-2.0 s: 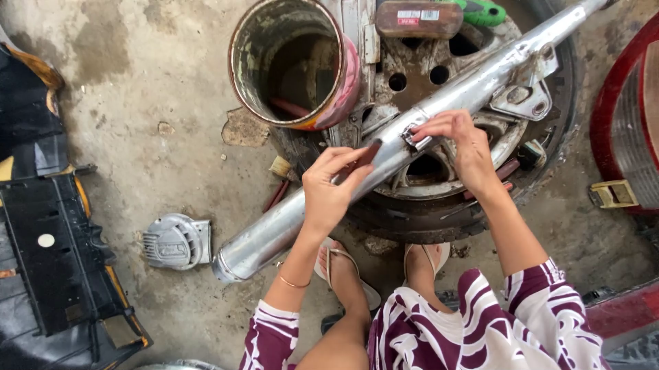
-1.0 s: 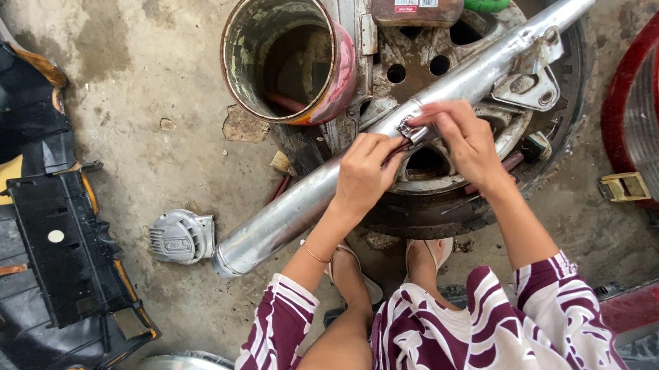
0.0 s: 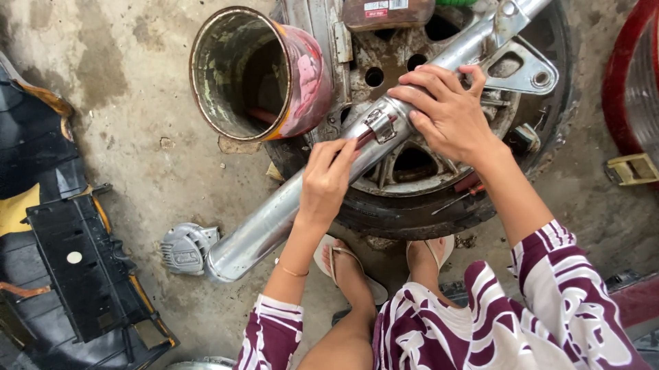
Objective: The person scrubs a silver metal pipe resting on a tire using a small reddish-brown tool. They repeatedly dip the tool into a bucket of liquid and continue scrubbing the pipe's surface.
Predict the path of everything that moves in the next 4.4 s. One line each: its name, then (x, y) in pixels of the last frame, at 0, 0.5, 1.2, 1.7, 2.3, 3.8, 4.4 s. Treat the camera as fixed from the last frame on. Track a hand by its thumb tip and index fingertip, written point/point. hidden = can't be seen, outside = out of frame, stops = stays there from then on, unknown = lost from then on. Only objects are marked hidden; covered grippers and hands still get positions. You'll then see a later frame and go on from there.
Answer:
reddish-brown sandpaper roll: (369, 135) (379, 137) (367, 155) (375, 137) (372, 146) (399, 141) (395, 142)
left hand: (355, 150)/(354, 139) (358, 153)/(369, 144) (351, 167)/(361, 158) (354, 153)/(363, 144) (371, 179)/(332, 142) (374, 179)/(339, 149) (371, 180)/(336, 150)
right hand: (411, 109)/(393, 93) (414, 115)/(395, 98) (414, 117)/(395, 99) (409, 113)/(392, 94) (410, 115)/(394, 97) (426, 123)/(412, 122) (423, 131)/(407, 126)

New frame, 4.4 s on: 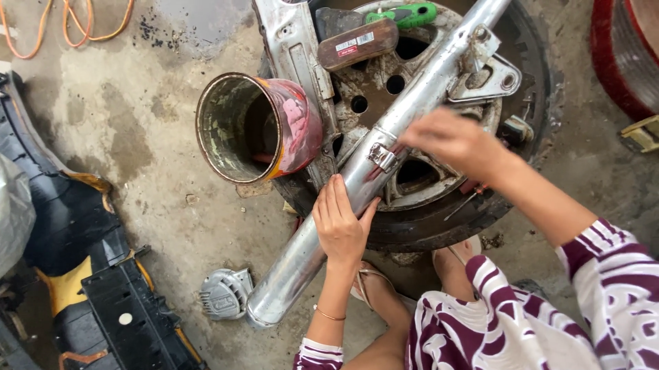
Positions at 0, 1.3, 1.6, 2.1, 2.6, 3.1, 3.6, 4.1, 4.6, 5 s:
reddish-brown sandpaper roll: (391, 157) (407, 133) (398, 147) (392, 157) (385, 162) (472, 96) (445, 103) (451, 107) (441, 123) (434, 125)
right hand: (415, 141)/(397, 141) (437, 103)/(426, 106) (416, 125)/(407, 132) (413, 133)/(399, 141) (407, 139)/(395, 139) (499, 103)/(493, 97) (466, 110)/(454, 92) (469, 115)/(455, 98) (436, 128)/(433, 120) (429, 129)/(424, 120)

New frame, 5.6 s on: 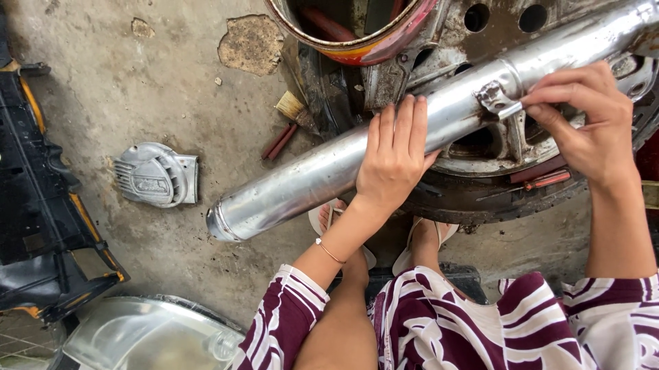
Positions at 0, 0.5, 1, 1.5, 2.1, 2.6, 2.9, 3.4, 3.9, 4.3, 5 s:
reddish-brown sandpaper roll: (546, 100) (553, 86) (528, 97) (506, 107) (509, 104) (511, 104) (517, 103) (562, 93) (543, 76) (500, 52) (505, 50)
red and yellow metal can: (352, 25) (352, 25) (352, 25) (352, 25) (352, 25) (352, 25) (352, 25) (352, 25) (352, 25) (352, 25) outside
left hand: (442, 147)/(420, 100) (441, 148)/(421, 101) (442, 148)/(419, 100) (440, 148)/(419, 100) (441, 146)/(419, 101) (441, 147)/(418, 102) (443, 148)/(419, 102) (441, 145)/(419, 100) (438, 151)/(418, 100) (447, 144)/(418, 109) outside
right hand: (526, 107)/(527, 100) (532, 95)/(540, 75) (545, 97)/(536, 66) (535, 96)/(521, 94) (538, 96)/(536, 88) (538, 91)/(529, 77) (546, 86)/(534, 84) (607, 72)/(608, 66) (566, 99)/(553, 81) (527, 29)/(525, 39) (541, 48)/(533, 52)

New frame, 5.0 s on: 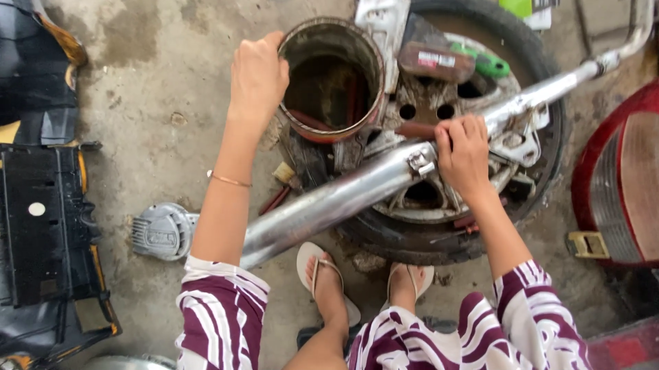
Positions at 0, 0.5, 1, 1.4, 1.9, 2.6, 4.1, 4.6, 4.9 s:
reddish-brown sandpaper roll: (422, 131) (434, 112) (438, 116) (433, 114) (431, 114) (434, 115) (430, 113) (427, 115) (455, 133)
red and yellow metal can: (331, 80) (366, 103) (401, 117) (374, 136) (379, 138) (383, 139) (338, 78) stops
left hand: (274, 59)/(280, 42) (307, 90)/(332, 51) (358, 122)/(388, 79) (366, 133)/(382, 91) (397, 129)/(400, 90) (393, 126)/(398, 86) (301, 91)/(285, 73) (340, 160)/(293, 137) (371, 210)/(343, 170)
right hand: (441, 129)/(441, 132) (451, 116)/(451, 125) (452, 118)/(452, 126) (450, 116)/(451, 123) (444, 116)/(448, 121) (445, 116)/(451, 121) (450, 115)/(452, 122) (443, 113)/(451, 119) (468, 147)/(470, 135)

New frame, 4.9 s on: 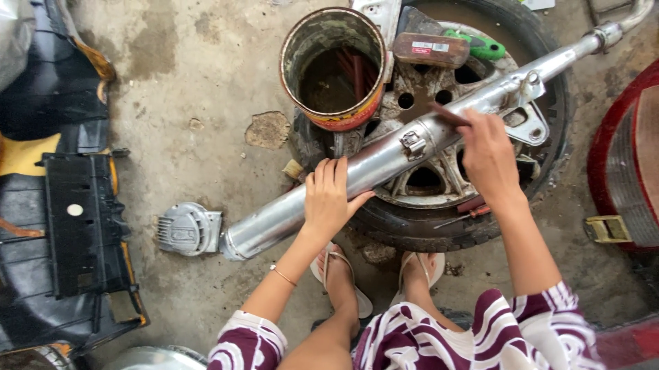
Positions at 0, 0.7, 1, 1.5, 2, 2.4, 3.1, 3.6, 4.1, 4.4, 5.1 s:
reddish-brown sandpaper roll: (451, 116) (429, 135) (448, 133) (466, 166) (489, 142) (429, 139) (435, 146) (433, 135) (445, 143) (452, 155) (471, 120)
right hand: (465, 129)/(466, 117) (430, 150)/(432, 140) (445, 145)/(452, 138) (458, 171)/(467, 166) (480, 148)/(493, 140) (428, 144)/(434, 143) (432, 146)/(437, 150) (430, 133)/(438, 140) (438, 140)/(446, 147) (447, 157)/(454, 162) (472, 123)/(474, 132)

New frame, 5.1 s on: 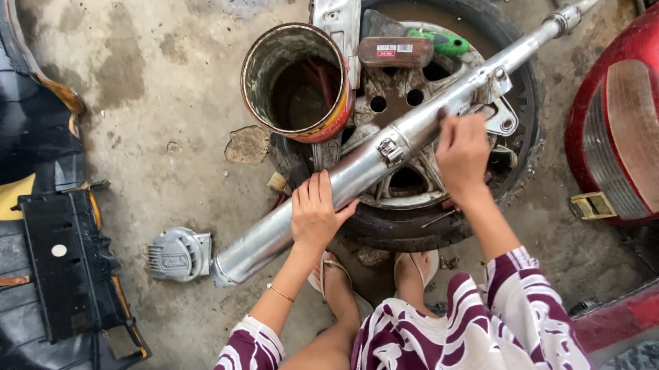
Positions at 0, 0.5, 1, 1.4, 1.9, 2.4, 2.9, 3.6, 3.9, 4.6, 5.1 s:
reddish-brown sandpaper roll: (444, 117) (410, 140) (413, 135) (469, 111) (464, 146) (433, 118) (474, 129) (436, 110) (461, 93) (410, 133) (447, 91)
right hand: (445, 120)/(449, 129) (416, 142)/(419, 150) (421, 138)/(424, 147) (465, 118)/(469, 119) (466, 151)/(470, 153) (435, 123)/(437, 130) (475, 138)/(475, 140) (438, 114)/(444, 131) (465, 98)/(462, 104) (417, 144)/(413, 143) (457, 99)/(454, 101)

